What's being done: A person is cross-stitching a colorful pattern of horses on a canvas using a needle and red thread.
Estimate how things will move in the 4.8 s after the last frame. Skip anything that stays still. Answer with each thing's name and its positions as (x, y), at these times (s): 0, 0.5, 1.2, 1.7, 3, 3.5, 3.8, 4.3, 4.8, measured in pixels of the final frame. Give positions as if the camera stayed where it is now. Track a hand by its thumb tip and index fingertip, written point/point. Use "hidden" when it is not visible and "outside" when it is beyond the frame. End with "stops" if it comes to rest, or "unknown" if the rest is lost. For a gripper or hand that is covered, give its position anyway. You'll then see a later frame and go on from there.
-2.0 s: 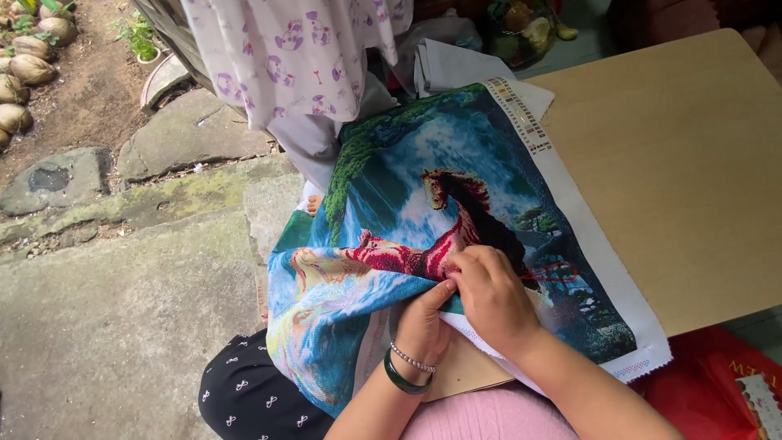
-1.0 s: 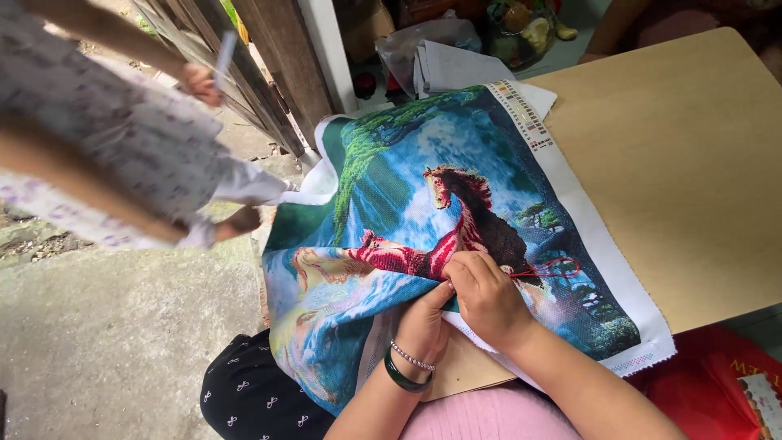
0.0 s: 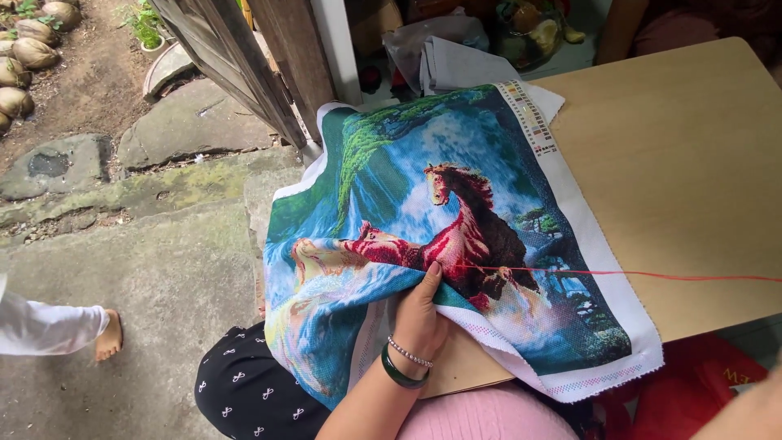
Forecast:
needle with red thread: (550, 292) (449, 286) (467, 274) (456, 271) stops

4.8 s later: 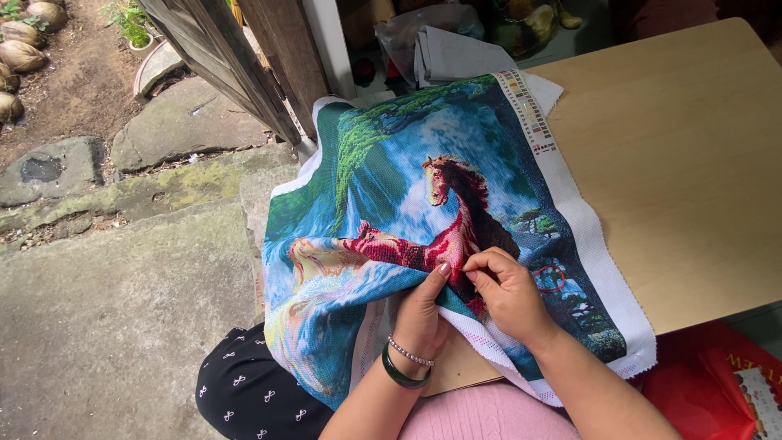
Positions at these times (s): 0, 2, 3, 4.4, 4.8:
horse-pattern cross-stitch canvas: (448, 232) (471, 246) (459, 235) (436, 199) (449, 207)
needle with red thread: (462, 271) (696, 230) (571, 204) (684, 200) (632, 277)
white paper sheet: (545, 92) (545, 92) (545, 92) (670, 138) (693, 159)
left hand: (448, 267)/(442, 262) (460, 288)/(459, 277) (389, 370)/(395, 315) (405, 300)/(404, 284) (359, 293)/(354, 270)
right hand: (468, 273)/(462, 272) (722, 225)/(742, 207) (579, 211)/(570, 202) (703, 155)/(721, 148) (656, 237)/(654, 222)

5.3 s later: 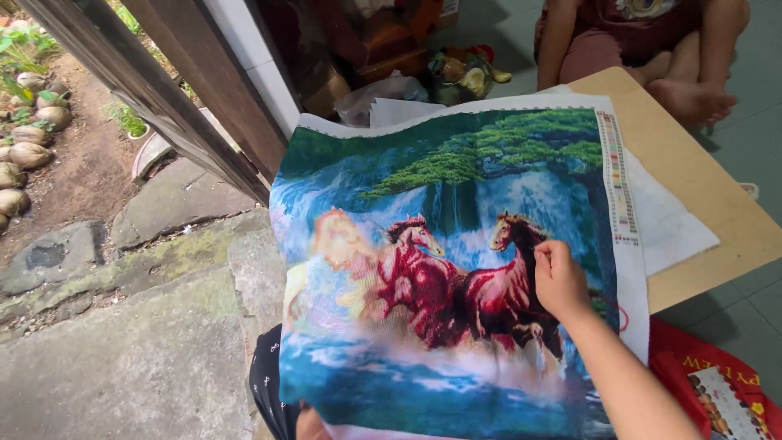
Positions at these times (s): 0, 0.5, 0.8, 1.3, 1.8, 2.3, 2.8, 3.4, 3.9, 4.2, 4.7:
horse-pattern cross-stitch canvas: (447, 269) (457, 273) (464, 276) (458, 276) (439, 265) (445, 267) stops
needle with red thread: (538, 251) (467, 293) (464, 331) (528, 335) (719, 358) (478, 338) stops
right hand: (540, 255)/(539, 250) (477, 293)/(466, 291) (468, 338)/(460, 334) (551, 332)/(547, 330) (708, 376)/(674, 355) (490, 350)/(481, 339) (490, 348)/(483, 338) (487, 348)/(480, 338) stops

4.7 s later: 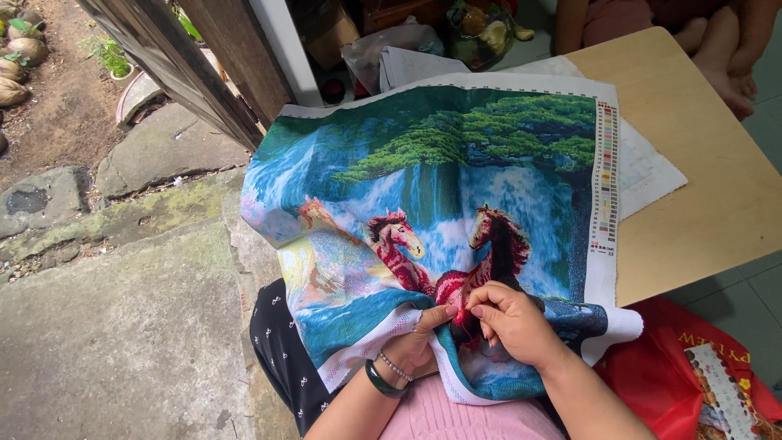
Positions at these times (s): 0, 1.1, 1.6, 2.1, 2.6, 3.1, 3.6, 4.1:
needle with red thread: (467, 308) (455, 303) (579, 301) (742, 298) (472, 307) (468, 307) stops
right hand: (474, 311)/(469, 310) (467, 311)/(452, 297) unknown

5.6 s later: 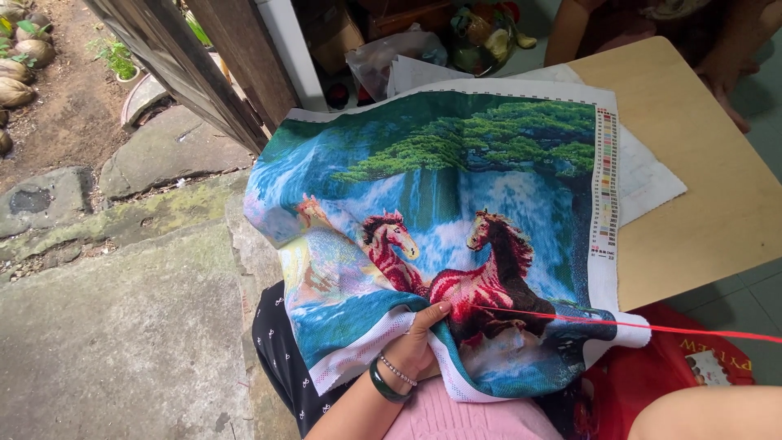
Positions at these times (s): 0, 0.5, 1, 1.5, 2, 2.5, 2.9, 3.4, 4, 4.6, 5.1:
needle with red thread: hidden (466, 306) (465, 306) (460, 317) (449, 321) (453, 321) (455, 323) (459, 325) stops

